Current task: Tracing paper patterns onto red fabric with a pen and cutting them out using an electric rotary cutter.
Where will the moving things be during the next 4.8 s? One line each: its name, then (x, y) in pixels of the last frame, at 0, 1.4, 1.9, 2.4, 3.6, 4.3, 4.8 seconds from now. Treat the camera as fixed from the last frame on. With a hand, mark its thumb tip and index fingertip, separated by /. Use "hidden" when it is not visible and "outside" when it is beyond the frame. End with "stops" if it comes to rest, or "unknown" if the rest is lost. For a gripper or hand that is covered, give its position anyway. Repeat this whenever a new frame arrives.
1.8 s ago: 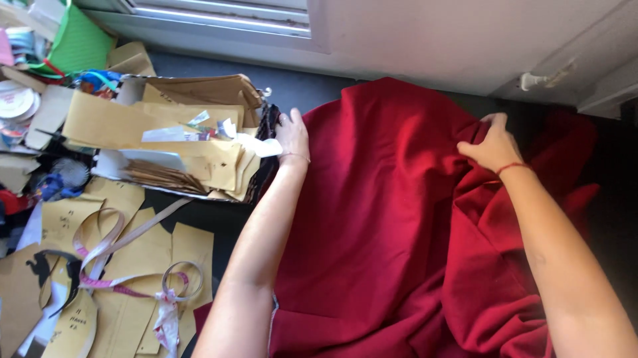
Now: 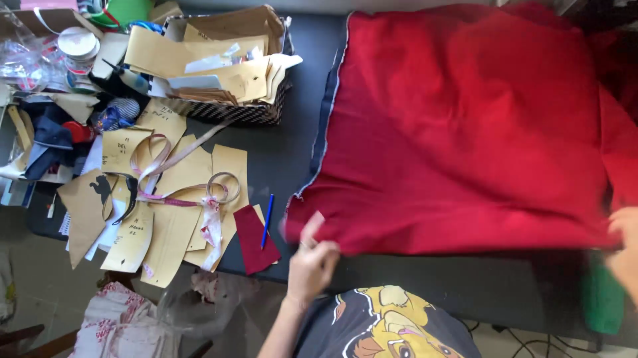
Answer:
large red fabric: (469, 134) (460, 29) (464, 163) (444, 184) (445, 188) (448, 187) (447, 183)
left hand: (327, 248)/(335, 245) (259, 25)/outside (292, 213)/(292, 212) (291, 237)/(271, 232) (348, 67)/(333, 52) (365, 80)/(368, 48) (361, 202)/(348, 179)

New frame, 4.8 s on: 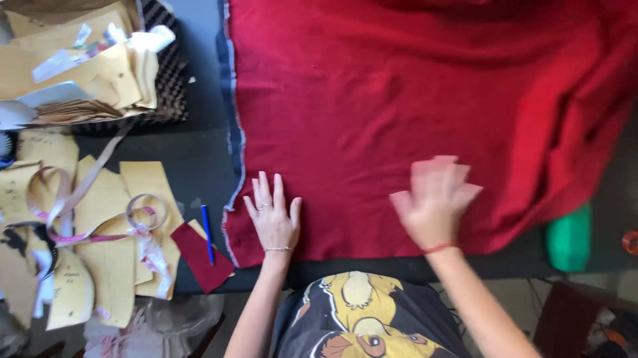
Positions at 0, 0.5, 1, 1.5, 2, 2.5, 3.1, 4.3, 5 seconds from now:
large red fabric: (409, 129) (394, 106) stops
blue pen: (207, 234) (207, 234) (207, 234) (207, 234) (184, 239) (230, 177) (159, 99) (162, 94) (127, 110)
polka-dot cardboard box of patterns: (90, 65) (90, 65) (90, 65) (90, 65) (90, 65) (145, 62) (157, 85) (140, 88) (122, 90)
yellow paper pattern strips marked 2XL: hidden hidden hidden hidden hidden hidden (153, 126) (174, 159) (149, 147)
left hand: (301, 198)/(279, 176) (291, 233)/(271, 213) (354, 248)/(331, 220) (222, 272)/(216, 259) (80, 208)/(74, 202) (93, 136)/(92, 143) (96, 164)/(87, 156) (86, 160)/(67, 152) (58, 149)/(43, 129)
right hand: (399, 194)/(416, 165) (438, 230)/(460, 205) (358, 244)/(363, 210) (253, 270)/(239, 262) (162, 233)/(162, 228) (179, 183)/(179, 177) (125, 117)/(125, 111) (133, 131)/(142, 113) (78, 123)/(85, 117)

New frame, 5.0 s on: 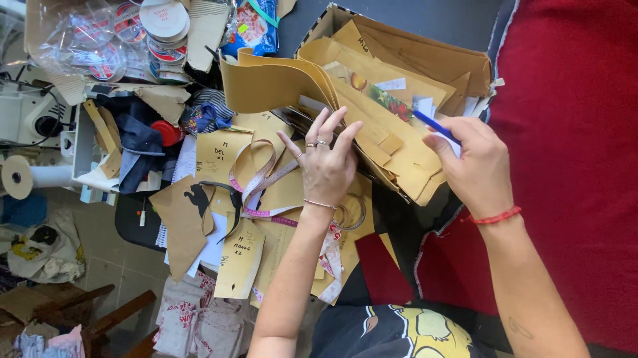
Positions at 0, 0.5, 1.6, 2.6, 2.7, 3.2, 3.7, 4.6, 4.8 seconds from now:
blue pen: (437, 126) (401, 137) (428, 174) outside outside (612, 226) outside (539, 232) (540, 233)
polka-dot cardboard box of patterns: (394, 99) (392, 97) (393, 130) stops
shorter yellow paper pattern strip marked 10: hidden hidden hidden outside (630, 254) (576, 236) (612, 242) stops
longer yellow paper pattern strip marked 14: hidden hidden (291, 73) (329, 97) (329, 97) (329, 97) (308, 62) (533, 239) (532, 241)
yellow paper pattern strips marked 2XL: (364, 154) hidden (363, 129) (375, 131) stops
left hand: (346, 144)/(359, 125) (345, 154)/(344, 122) (283, 80)/(231, 66) (538, 313)/(544, 328) (527, 315)/(534, 329) (435, 248)/(447, 258) (247, 46)/(215, 36) (465, 307)/(458, 317) (482, 328)/(473, 323)
right hand: (427, 133)/(431, 129) (377, 157)/(385, 141) (423, 186)/(429, 159) (631, 261)/outside (603, 265)/(607, 255) (599, 241)/(607, 232) outside/(633, 237) (521, 249)/(523, 254) (525, 249)/(527, 252)

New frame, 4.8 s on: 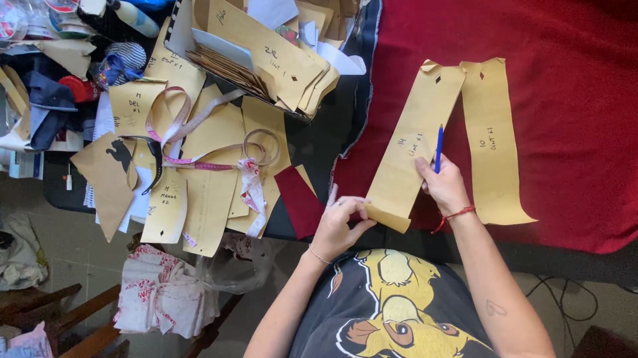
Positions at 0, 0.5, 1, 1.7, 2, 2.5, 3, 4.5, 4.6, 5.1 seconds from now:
blue pen: (439, 149) (457, 182) (412, 187) (403, 186) (403, 190) (400, 189) (402, 194) (390, 218) stops
longer yellow paper pattern strip marked 14: (415, 144) (452, 120) (401, 135) (400, 127) (400, 130) (397, 129) stops
left hand: (374, 223)/(363, 218) (421, 117)/(432, 109) (387, 76)/(398, 49) (411, 98)/(409, 70) (408, 93)/(401, 62) (403, 90)/(397, 60) (405, 91)/(400, 60) (412, 101)/(402, 64) (413, 101)/(403, 64) (402, 95)/(413, 67)
right hand: (417, 159)/(421, 162) (425, 180)/(433, 168) (405, 198)/(422, 170) (398, 194)/(416, 166) (401, 198)/(416, 168) (398, 196)/(414, 167) (397, 203)/(414, 174) (387, 230)/(395, 195) (387, 230)/(394, 194) (386, 227)/(388, 193)

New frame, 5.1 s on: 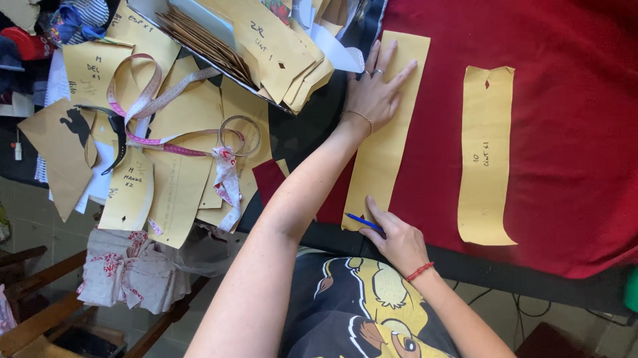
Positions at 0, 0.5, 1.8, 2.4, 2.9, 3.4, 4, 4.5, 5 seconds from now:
blue pen: (365, 223) (358, 217) (360, 220) (468, 101) (422, 5) (458, 20) (421, 98) (416, 121) (379, 228)
longer yellow paper pattern strip marked 14: (385, 134) (384, 133) (385, 128) (384, 125) (379, 128) (382, 124) (381, 130) (380, 120) (380, 121)
left hand: (397, 91)/(414, 62) (412, 98)/(408, 54) (401, 86)/(408, 83) (388, 87)/(403, 58) (401, 67)/(408, 39) (396, 53)/(409, 31) (396, 56)/(414, 29) (379, 155)/(390, 134) (380, 166)/(390, 138)
right hand: (363, 233)/(368, 197) (360, 232)/(359, 197) (365, 231)/(363, 205) (438, 150)/(453, 89) outside (443, 15)/(441, 14) (416, 84)/(411, 78) (408, 112)/(404, 103) (373, 219)/(373, 210)

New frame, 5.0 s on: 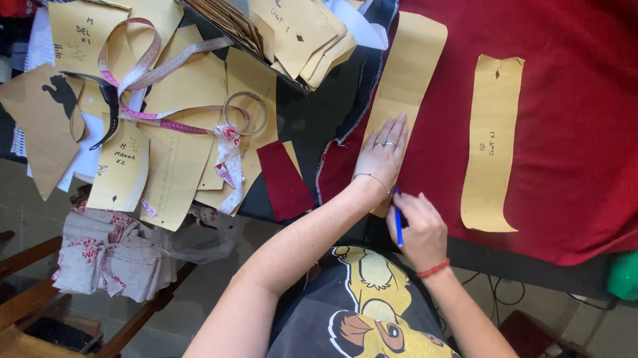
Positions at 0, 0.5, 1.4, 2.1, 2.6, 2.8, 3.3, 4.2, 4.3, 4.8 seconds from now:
blue pen: (398, 217) (414, 175) (401, 77) outside outside (462, 0) (504, 22) (496, 12) (496, 12) (496, 26)
longer yellow paper pattern strip marked 14: (397, 109) (395, 110) (388, 110) (397, 99) (398, 110) (411, 118) (442, 129) (438, 118) stops
left hand: (394, 155)/(406, 128) (395, 191)/(397, 175) (382, 190)/(395, 164) (370, 202)/(397, 154) (373, 189)/(363, 144) (386, 186)/(374, 161) (407, 209)/(399, 215) (391, 210)/(394, 226) stops
right hand: (391, 208)/(392, 198) (397, 180)/(398, 173) (386, 93)/(384, 84) outside (414, 44)/(442, 18) (443, 24)/(450, 29) (483, 46)/(490, 44) (470, 32)/(482, 31) stops

